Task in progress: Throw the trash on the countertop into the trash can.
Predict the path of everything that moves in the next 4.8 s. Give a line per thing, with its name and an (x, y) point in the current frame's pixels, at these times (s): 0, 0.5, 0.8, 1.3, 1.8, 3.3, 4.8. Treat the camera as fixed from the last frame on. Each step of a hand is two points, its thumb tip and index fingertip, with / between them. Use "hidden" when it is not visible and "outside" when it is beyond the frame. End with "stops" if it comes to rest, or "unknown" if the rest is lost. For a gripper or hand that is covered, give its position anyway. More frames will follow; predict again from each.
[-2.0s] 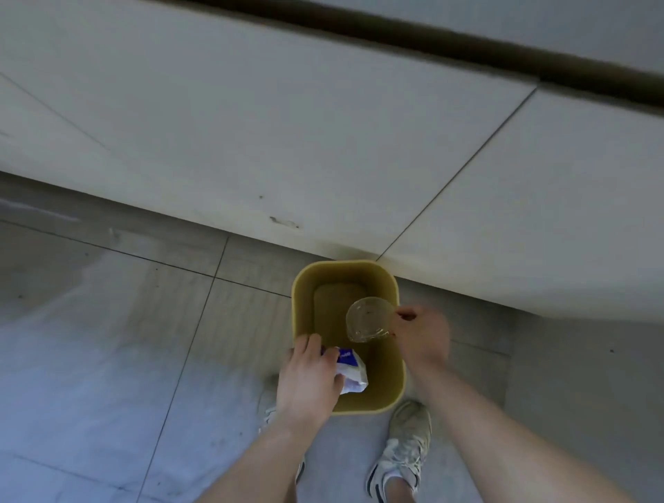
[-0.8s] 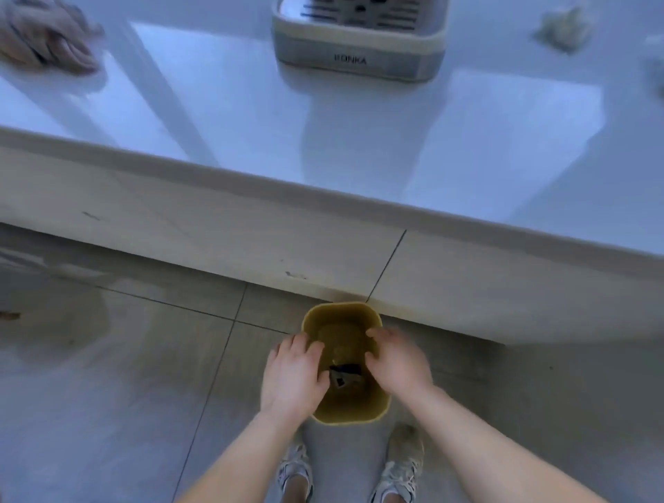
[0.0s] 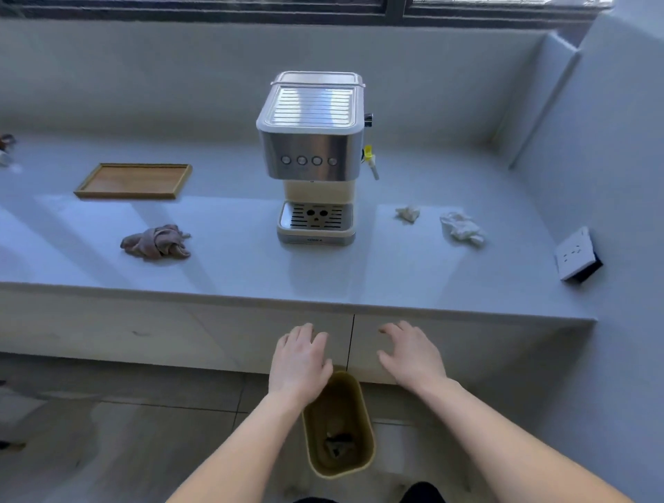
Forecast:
small crumpled tissue: (408, 214) (408, 214) (408, 214) (408, 214) hidden (367, 222) (319, 378)
large crumpled white tissue: (463, 228) (463, 228) (463, 228) (463, 228) (452, 225) (423, 240) (359, 388)
left hand: (327, 357)/(324, 338) (341, 298)/(346, 278) (370, 264)/(372, 245) (410, 229)/(407, 215) (413, 210)/(419, 201) (366, 217)/(354, 225) (313, 377)/(314, 381)
right hand: (380, 349)/(378, 326) (410, 301)/(412, 281) (435, 267)/(437, 253) (471, 228)/(469, 219) (457, 229)/(454, 213) (438, 242)/(429, 244) (367, 390)/(364, 391)

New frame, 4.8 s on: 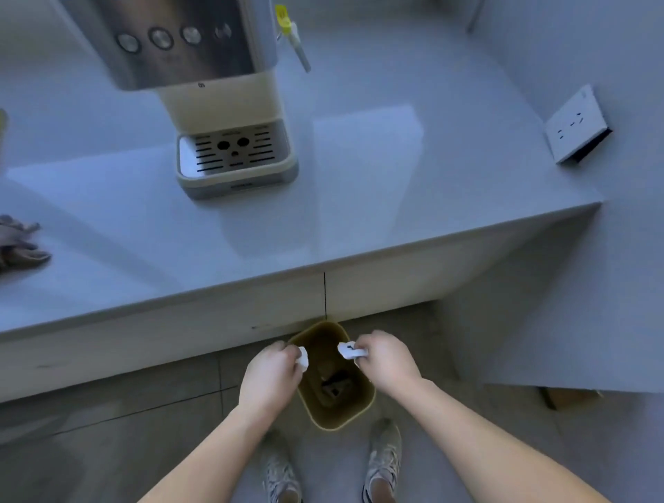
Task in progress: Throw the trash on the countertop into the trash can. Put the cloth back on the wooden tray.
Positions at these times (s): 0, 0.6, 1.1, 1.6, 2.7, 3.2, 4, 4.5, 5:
small crumpled tissue: (301, 359) (308, 377) (311, 369) (313, 359) hidden (282, 445) hidden hidden hidden
large crumpled white tissue: (351, 351) (343, 372) (338, 369) (335, 377) (339, 410) (339, 410) hidden hidden hidden
left hand: (293, 360)/(296, 362) (304, 374)/(307, 374) (309, 367)/(309, 365) (310, 372)/(311, 363) (296, 384)/(292, 365) (225, 346)/(212, 306) outside outside outside
right hand: (361, 352)/(357, 352) (343, 373)/(346, 368) (339, 367)/(339, 367) (335, 375)/(336, 370) (324, 362)/(321, 331) (288, 305)/(277, 262) (13, 263)/(13, 202) outside outside

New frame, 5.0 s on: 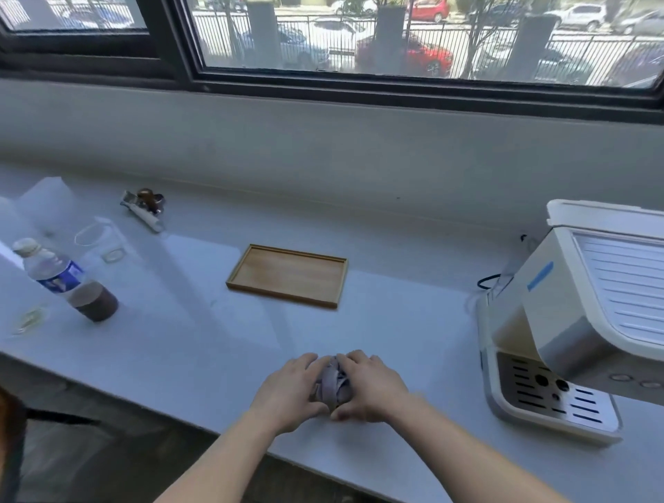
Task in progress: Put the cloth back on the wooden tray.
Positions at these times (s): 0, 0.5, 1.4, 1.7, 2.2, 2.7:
bunched gray-brown cloth: (332, 385) (326, 372) (302, 288) (300, 266) (297, 264) (296, 271)
left hand: (326, 407)/(330, 356) (315, 381)/(319, 366) (288, 292)/(294, 281) (294, 271)/(303, 259) (286, 268)/(299, 257) (286, 273)/(300, 256)
right hand: (333, 416)/(336, 363) (333, 375)/(335, 362) (314, 293)/(312, 282) (307, 271)/(310, 260) (305, 264)/(308, 250) (305, 273)/(306, 256)

